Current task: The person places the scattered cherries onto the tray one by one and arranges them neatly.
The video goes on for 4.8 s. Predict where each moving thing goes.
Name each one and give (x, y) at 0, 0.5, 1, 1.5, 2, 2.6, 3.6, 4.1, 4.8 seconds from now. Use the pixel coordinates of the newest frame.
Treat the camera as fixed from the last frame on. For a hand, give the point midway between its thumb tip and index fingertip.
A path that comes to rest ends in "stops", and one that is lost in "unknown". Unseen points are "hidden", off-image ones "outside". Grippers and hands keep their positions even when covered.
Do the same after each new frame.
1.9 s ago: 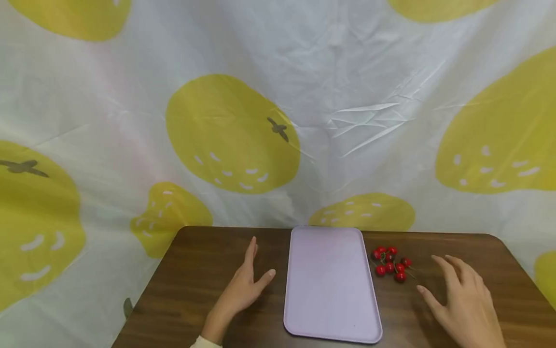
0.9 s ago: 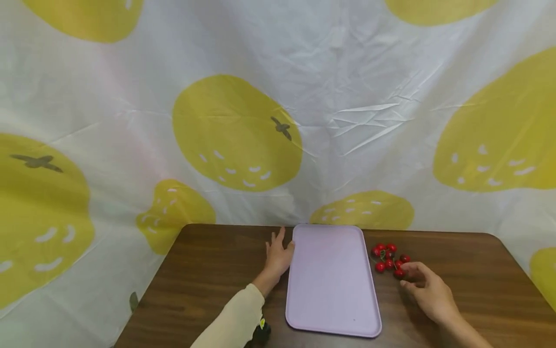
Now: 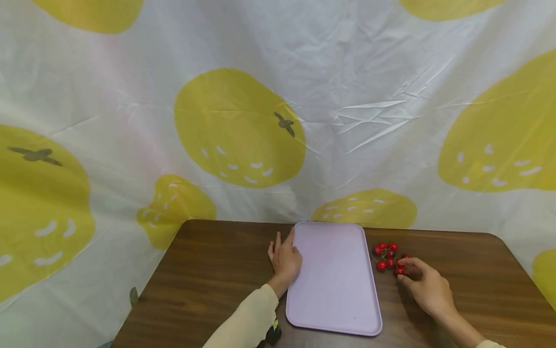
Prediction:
dark red cherry: (400, 272) (399, 271) (398, 275) (377, 259) (340, 242) (320, 237) stops
right hand: (394, 263) (393, 263) (392, 266) (373, 251) (340, 238) (320, 234) (316, 231) (316, 231) (347, 258)

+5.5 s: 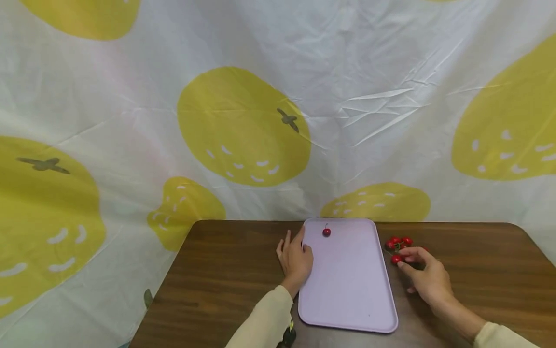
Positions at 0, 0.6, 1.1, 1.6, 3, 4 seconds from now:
red cherry: (396, 259) (396, 259) (396, 259) (383, 252) (339, 229) (337, 229)
right hand: (394, 253) (388, 251) (388, 254) (376, 247) (336, 227) (333, 228)

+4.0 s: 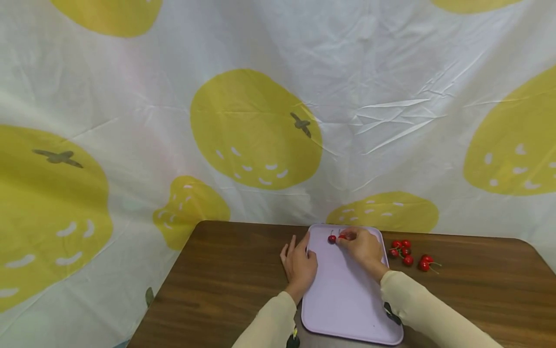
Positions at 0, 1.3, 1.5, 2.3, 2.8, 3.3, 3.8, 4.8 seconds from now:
red cherry: (407, 260) (407, 260) (407, 260) (407, 260) (404, 259) (400, 258) (402, 259) (386, 251)
right hand: (339, 234) (356, 241) (368, 245) (406, 250) (400, 253) (396, 253) (398, 253) (381, 246)

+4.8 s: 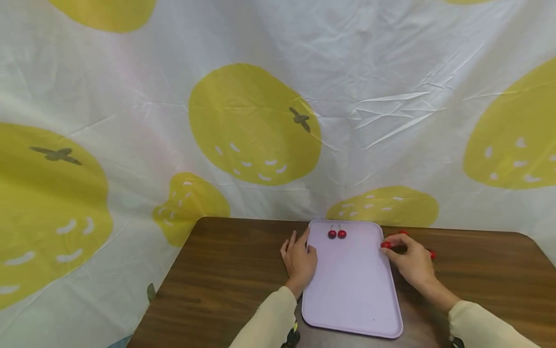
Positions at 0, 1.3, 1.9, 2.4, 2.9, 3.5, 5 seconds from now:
red cherry: (386, 246) (352, 233) stops
right hand: (381, 240) (349, 230) (349, 231) (349, 229) (368, 228) (403, 235) (398, 240)

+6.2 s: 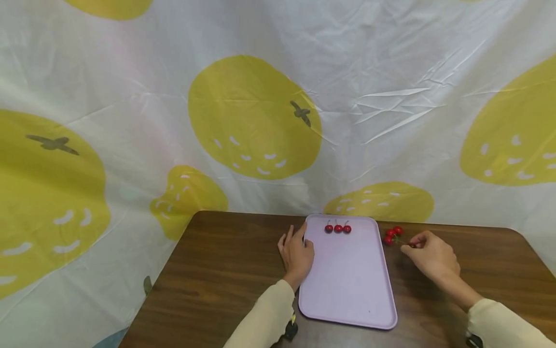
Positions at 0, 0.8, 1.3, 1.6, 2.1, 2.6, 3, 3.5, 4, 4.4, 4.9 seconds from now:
dark red cherry: (411, 246) (409, 247) (371, 249) (358, 250) (342, 248) (333, 246) (330, 245) stops
right hand: (402, 241) (398, 241) (369, 243) (356, 246) (341, 245) (334, 242) (332, 241) (331, 241) (336, 241) (366, 244) (411, 238)

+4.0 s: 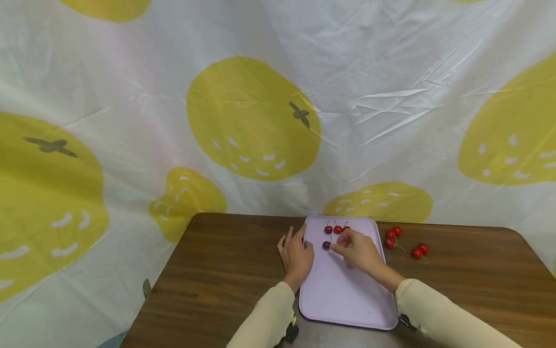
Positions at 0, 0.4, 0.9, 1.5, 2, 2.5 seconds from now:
right hand: (336, 241) (366, 244) (410, 238) (413, 244) (410, 245) (405, 240)

